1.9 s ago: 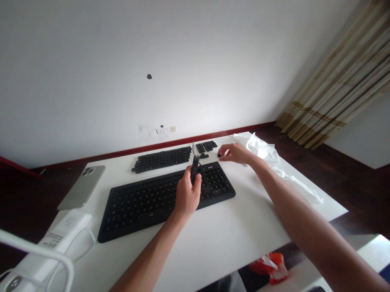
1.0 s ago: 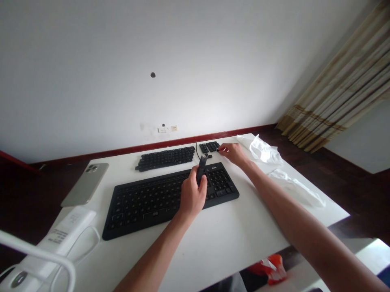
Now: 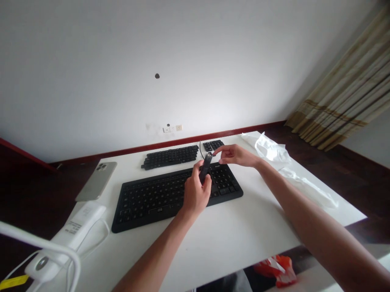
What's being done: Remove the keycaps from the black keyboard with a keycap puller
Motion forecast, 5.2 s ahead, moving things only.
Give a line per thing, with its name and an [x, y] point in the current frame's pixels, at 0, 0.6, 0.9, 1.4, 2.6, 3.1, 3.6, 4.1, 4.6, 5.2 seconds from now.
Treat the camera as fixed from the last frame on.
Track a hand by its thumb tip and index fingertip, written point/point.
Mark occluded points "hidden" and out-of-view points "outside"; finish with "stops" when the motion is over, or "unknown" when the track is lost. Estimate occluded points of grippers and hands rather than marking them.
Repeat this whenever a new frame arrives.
black keycap puller: [206, 165] [233, 159] [234, 160] [235, 161] [259, 187] [259, 188] [250, 186] [241, 170] [243, 173] [251, 198]
left hand: [208, 175]/[204, 162] [222, 187]/[218, 182] [227, 201]/[222, 191] [226, 196]/[224, 190] stops
right hand: [219, 163]/[214, 156] [236, 158]/[229, 157] [237, 162]/[231, 161] [232, 162]/[236, 163] [244, 188]/[239, 188] [239, 189]/[235, 188] [233, 189]/[231, 194] [228, 181]/[228, 186] [227, 184]/[230, 187] [234, 194]/[231, 191]

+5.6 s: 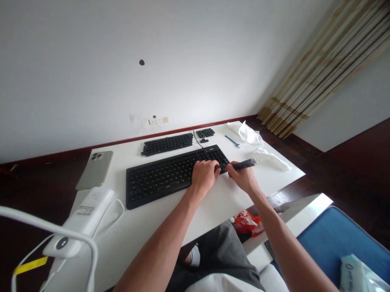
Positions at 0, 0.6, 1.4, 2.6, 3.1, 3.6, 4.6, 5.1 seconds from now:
black keycap puller: [242, 165] [237, 177] [225, 160] [223, 163] [224, 164] [217, 157] [225, 162] [226, 157]
right hand: [229, 167]/[230, 175] [225, 171]/[225, 175] [225, 164]/[229, 169] [226, 164]/[228, 168] [226, 166]/[226, 170] [224, 166]/[227, 169] [226, 165]/[228, 168] [225, 162]/[231, 165]

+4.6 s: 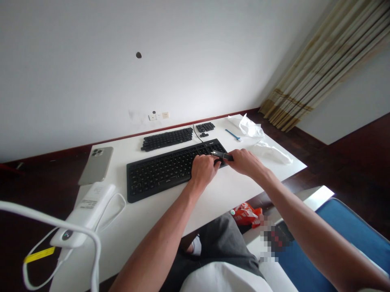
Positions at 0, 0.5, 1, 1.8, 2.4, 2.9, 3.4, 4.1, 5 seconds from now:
black keycap puller: [224, 156] [226, 151] [231, 144] [195, 139] [215, 155] [218, 159] [221, 152] [237, 138] [238, 142]
left hand: [220, 162]/[219, 160] [220, 159]/[217, 156] [216, 155]/[214, 152] [200, 140]/[204, 146] [215, 160]/[211, 160] [217, 161]/[214, 163] [221, 160]/[220, 150] [214, 162]/[218, 163] [213, 162]/[218, 163]
right hand: [226, 159]/[227, 162] [225, 155]/[230, 159] [226, 149]/[233, 154] [218, 152]/[215, 149] [224, 159]/[221, 158] [225, 161]/[221, 161] [222, 156]/[218, 154] [232, 135]/[233, 134] [231, 136]/[236, 147]

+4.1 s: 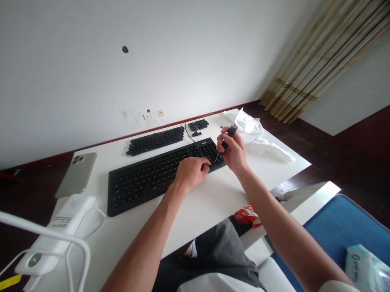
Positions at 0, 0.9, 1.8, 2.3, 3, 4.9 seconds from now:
black keycap puller: [228, 138] [230, 143] [180, 139] [175, 138] [177, 139] hidden
wide black keycap: hidden hidden [205, 155] [207, 127] [201, 132] hidden
left hand: [205, 165]/[211, 165] [205, 165]/[211, 165] [191, 141]/[193, 145] [188, 140]/[191, 145] [188, 139]/[192, 146] unknown
right hand: [222, 135]/[224, 133] [221, 136]/[228, 149] [204, 158]/[202, 150] [207, 130]/[207, 128] [205, 132]/[203, 133] [216, 160]/[217, 161]

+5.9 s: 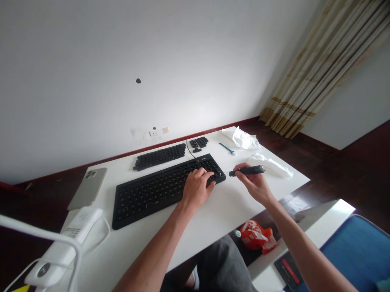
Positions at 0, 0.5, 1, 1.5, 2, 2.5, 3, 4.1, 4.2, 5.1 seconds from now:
black keycap puller: [249, 170] [240, 172] [235, 168] [228, 161] [242, 180] [226, 159] [231, 164] [236, 156] [224, 158] [188, 150]
left hand: [214, 182]/[215, 174] [216, 178]/[217, 174] [217, 177]/[217, 174] [220, 178]/[217, 173] [220, 179]/[220, 173] [220, 177]/[218, 173] [220, 177]/[218, 173] [221, 177]/[214, 157] [219, 172]/[211, 153] [199, 156]/[201, 161]
right hand: [236, 172]/[234, 171] [231, 174]/[227, 172] [228, 173]/[223, 172] [222, 169]/[218, 172] [230, 180]/[223, 176] [221, 166]/[218, 171] [224, 171]/[219, 173] [225, 158]/[226, 160] [214, 163]/[214, 162] [217, 166]/[213, 165]

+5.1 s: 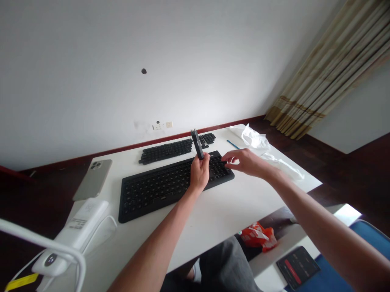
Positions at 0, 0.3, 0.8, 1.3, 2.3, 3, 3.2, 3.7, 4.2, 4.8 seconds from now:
black keycap puller: [197, 145] [200, 145] [201, 145] [202, 145] [202, 146] [212, 149] [227, 150] [255, 155] [250, 156] [237, 158]
long black keycap: [224, 162] [219, 141] [218, 141] [216, 141] [216, 139] hidden hidden hidden hidden hidden
left hand: [209, 152]/[210, 157] [210, 153]/[211, 157] [210, 154]/[212, 160] [212, 154]/[213, 160] [212, 154]/[213, 160] [216, 158]/[216, 158] [223, 166]/[222, 161] [230, 176]/[226, 166] [228, 175]/[226, 167] [230, 180]/[231, 172]
right hand: [226, 164]/[222, 162] [220, 142]/[219, 139] [220, 142]/[217, 141] [217, 142]/[216, 140] [217, 142]/[215, 138] [216, 160]/[208, 153] [221, 157]/[218, 157] [245, 160]/[242, 157] [237, 161]/[234, 159] [229, 167]/[226, 166]

